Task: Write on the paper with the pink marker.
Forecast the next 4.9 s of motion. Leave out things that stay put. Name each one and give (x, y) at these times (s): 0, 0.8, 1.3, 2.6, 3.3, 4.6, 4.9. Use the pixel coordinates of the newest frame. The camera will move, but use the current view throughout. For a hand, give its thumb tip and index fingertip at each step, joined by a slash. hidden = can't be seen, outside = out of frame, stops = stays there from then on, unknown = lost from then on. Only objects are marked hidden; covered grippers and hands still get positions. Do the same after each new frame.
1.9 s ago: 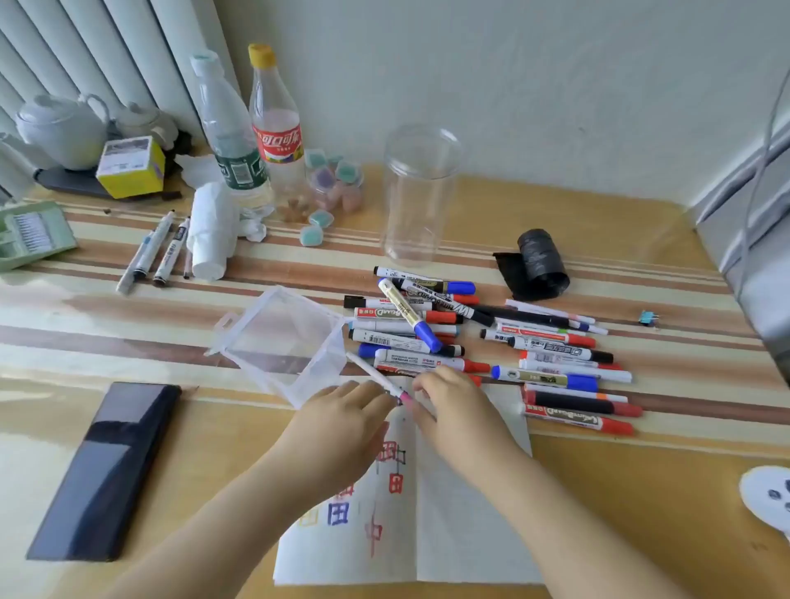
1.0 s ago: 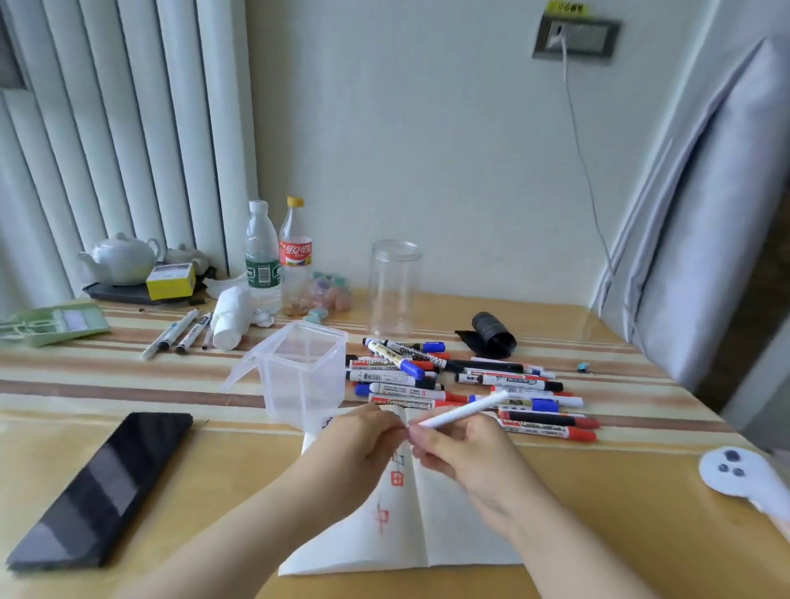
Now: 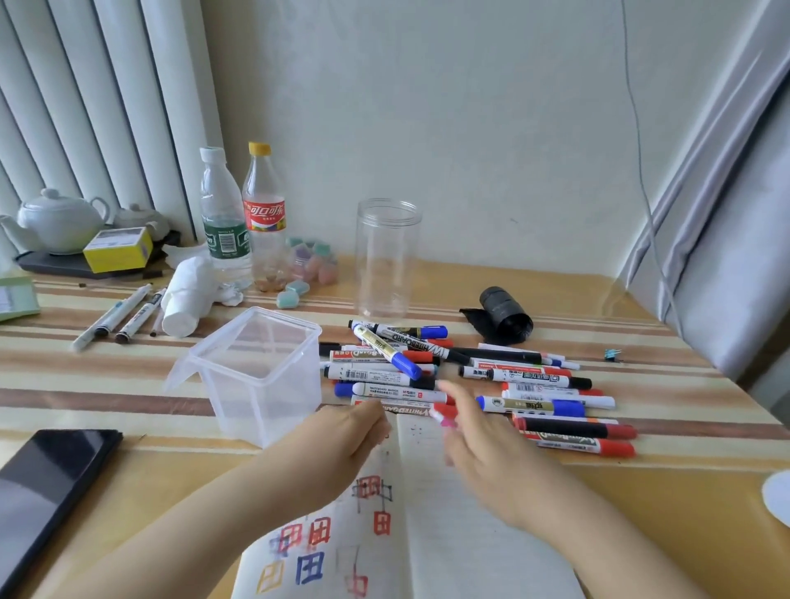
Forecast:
thin white marker with pink band: (442, 416) (486, 415) (485, 423) (486, 428) (488, 428) (473, 431) (469, 421)
left hand: (391, 414)/(383, 428) (406, 443)/(404, 456) (401, 452)/(409, 440) (404, 453)/(409, 438) (402, 448)/(408, 440) (407, 433)/(411, 430) (407, 430)/(416, 423)
right hand: (440, 414)/(429, 370) (448, 392)/(435, 414) (430, 408)/(450, 420) (433, 414)/(453, 426) (434, 417)/(455, 431) (410, 415)/(431, 436) (396, 415)/(423, 428)

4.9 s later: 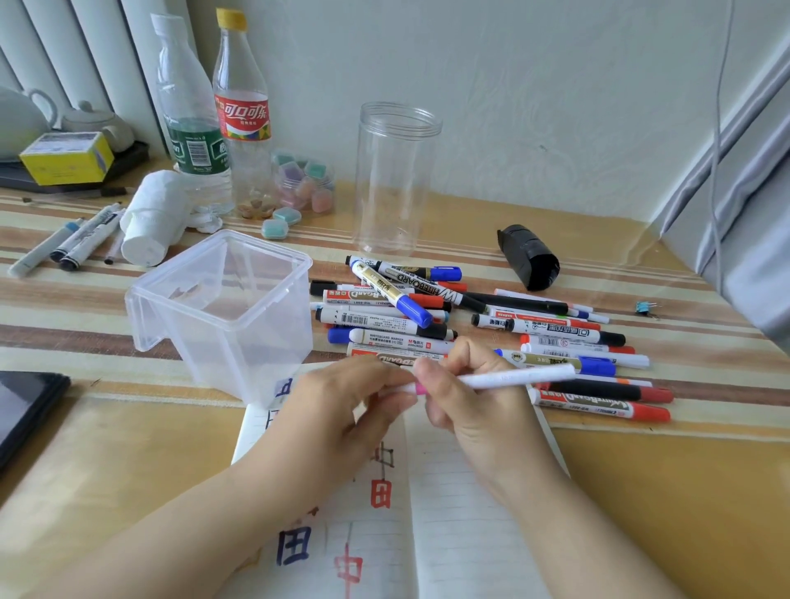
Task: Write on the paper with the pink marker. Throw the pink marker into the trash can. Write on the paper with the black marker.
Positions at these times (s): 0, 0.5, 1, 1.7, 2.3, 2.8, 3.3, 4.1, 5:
thin white marker with pink band: (489, 380) (249, 314) hidden hidden hidden hidden hidden hidden hidden
black marker with red cap: (602, 390) (602, 390) (602, 390) (602, 390) (602, 390) (602, 390) (578, 393) (576, 314) (567, 255)
white whiteboard marker with red cap: (600, 406) (600, 406) (600, 406) (600, 406) (600, 406) (600, 406) (632, 489) hidden (512, 457)
left hand: (419, 393)/(429, 384) (140, 346)/(133, 339) unknown
right hand: (407, 377)/(438, 390) (215, 402)/(252, 437) unknown

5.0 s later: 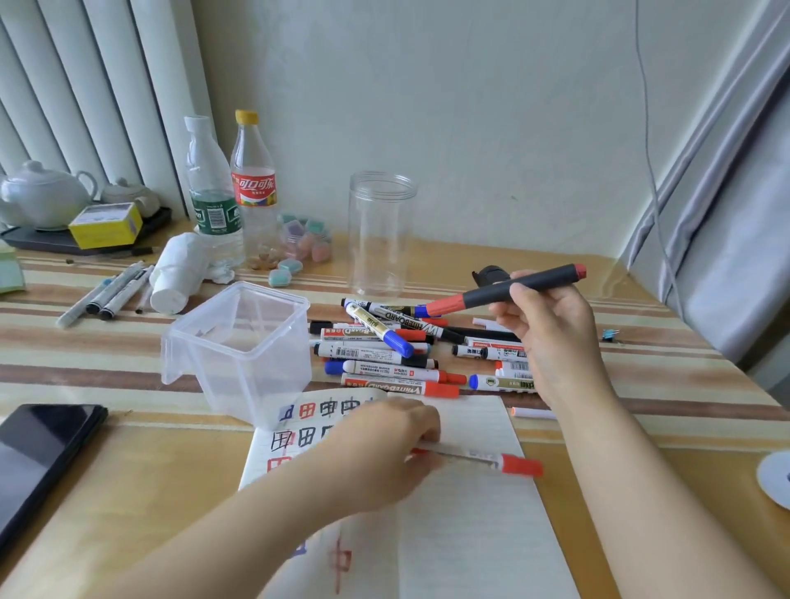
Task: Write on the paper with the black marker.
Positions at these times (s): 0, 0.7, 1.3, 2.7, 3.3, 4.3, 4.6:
black marker with red cap: (506, 290) (467, 341) (424, 395) (500, 378) (493, 392) (491, 395) (499, 396)
white whiteboard marker with red cap: (475, 458) (313, 347) (311, 368) stops
left hand: (449, 442)/(442, 431) (315, 453)/(318, 420) (400, 390)/(395, 389) (424, 398)/(421, 384) (400, 409)/(399, 407) (398, 413)/(399, 406) (396, 413)/(398, 409)
right hand: (511, 285)/(512, 275) (472, 332)/(469, 328) (412, 402)/(418, 337) (456, 349)/(442, 371) (445, 386)/(465, 401) (444, 391)/(466, 408) (448, 391)/(472, 410)

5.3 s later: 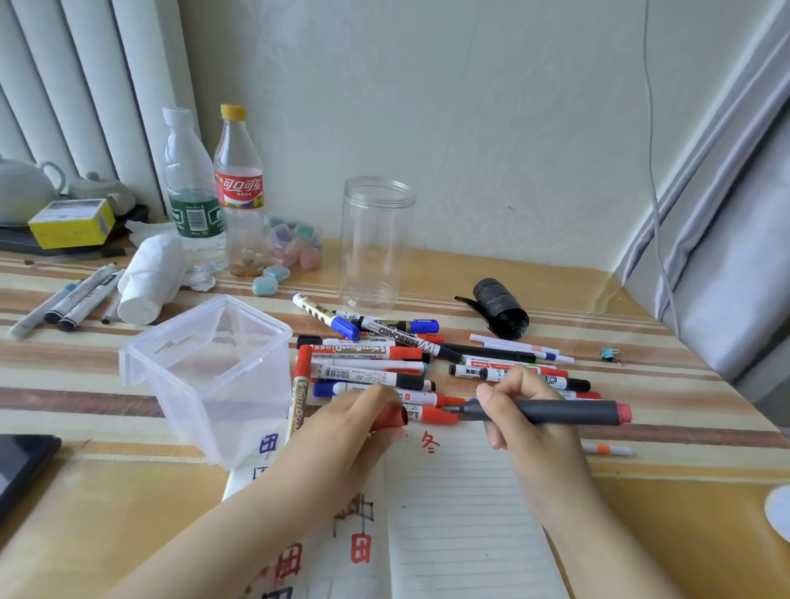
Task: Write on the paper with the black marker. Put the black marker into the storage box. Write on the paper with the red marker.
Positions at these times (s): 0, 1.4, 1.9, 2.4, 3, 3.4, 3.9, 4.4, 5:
black marker with red cap: (543, 411) (481, 407) (405, 400) (338, 356) (284, 265) (241, 345) (216, 350) stops
white whiteboard marker with red cap: (299, 393) (299, 393) (299, 393) (299, 393) (299, 393) (299, 393) (293, 411) (383, 429) (410, 480)
left hand: (405, 429)/(402, 414) (419, 442)/(406, 463) (381, 434)/(374, 430) (328, 383)/(329, 358) (207, 374)/(182, 348) (209, 396)/(182, 386) (259, 427)/(243, 417) (333, 458)/(348, 406) (418, 481)/(404, 468)
right hand: (477, 391)/(497, 420) (404, 405)/(433, 438) (388, 411)/(372, 436) (327, 382)/(315, 372) (275, 252)/(294, 256) (198, 315)/(216, 305) (287, 420)/(315, 452) (387, 444)/(390, 434) (408, 484)/(404, 456)

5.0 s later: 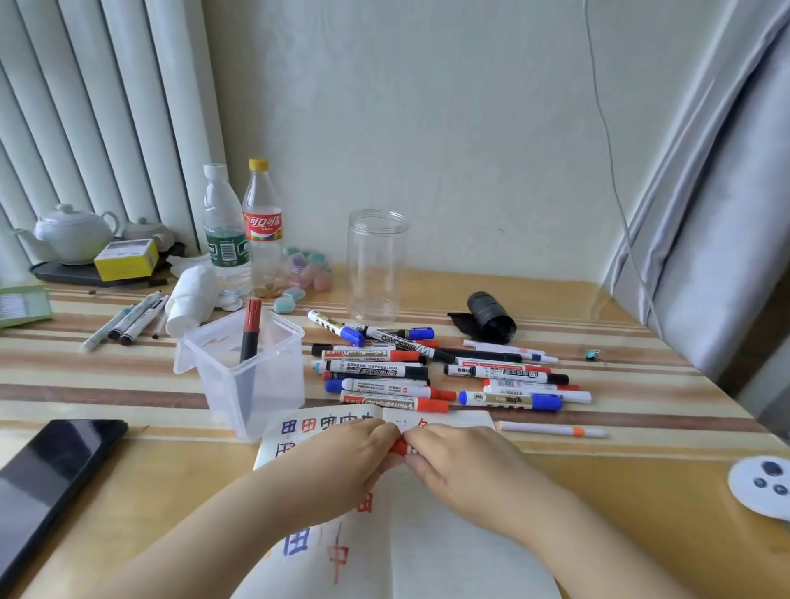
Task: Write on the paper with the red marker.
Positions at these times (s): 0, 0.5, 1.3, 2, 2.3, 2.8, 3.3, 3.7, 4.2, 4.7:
white whiteboard marker with red cap: (402, 447) (400, 450) (486, 426) (503, 398) (497, 403) (497, 409) (496, 411) (497, 413) (504, 415) (513, 417)
left hand: (409, 447)/(399, 441) (404, 447)/(390, 447) (390, 416)/(379, 411) (424, 426)/(414, 420) (416, 430)/(409, 424) (414, 428)/(405, 425) (414, 428)/(406, 425) (415, 427)/(406, 425) (416, 426)/(408, 426) (413, 425)/(410, 414)
right hand: (399, 446)/(398, 430) (399, 456)/(417, 461) (466, 397)/(458, 380) (466, 367)/(446, 392) (449, 396)/(457, 412) (452, 402)/(472, 417) (453, 405)/(471, 419) (451, 409)/(469, 425) (456, 413)/(473, 428) (463, 411)/(483, 425)

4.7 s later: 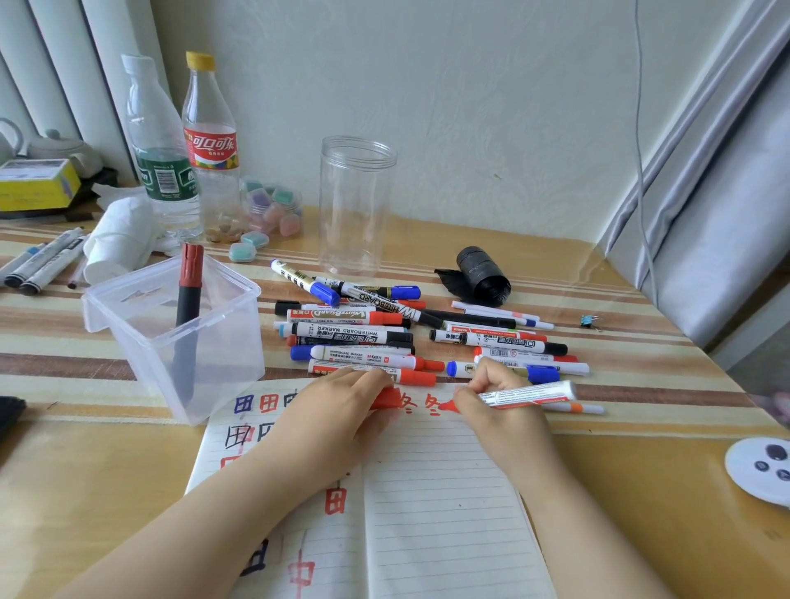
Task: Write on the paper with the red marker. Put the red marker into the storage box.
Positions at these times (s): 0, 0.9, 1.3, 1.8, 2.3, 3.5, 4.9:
white whiteboard marker with red cap: (515, 398) (486, 366) (417, 362) (230, 256) (173, 314) (159, 329) (159, 329)
white round-ended marker with red cap: (374, 359) hidden hidden hidden hidden (418, 310) (397, 422)
left hand: (397, 406)/(393, 390) (430, 402)/(423, 390) (350, 396)/(347, 389) (146, 269)/(130, 262) (140, 252)/(133, 244) (387, 344)/(385, 317) (390, 418)/(395, 404)
right hand: (455, 387)/(478, 405) (418, 352)/(419, 376) (382, 342)/(333, 383) (284, 300)/(243, 354) (319, 288)/(297, 332) (421, 306)/(410, 308) (384, 432)/(381, 408)

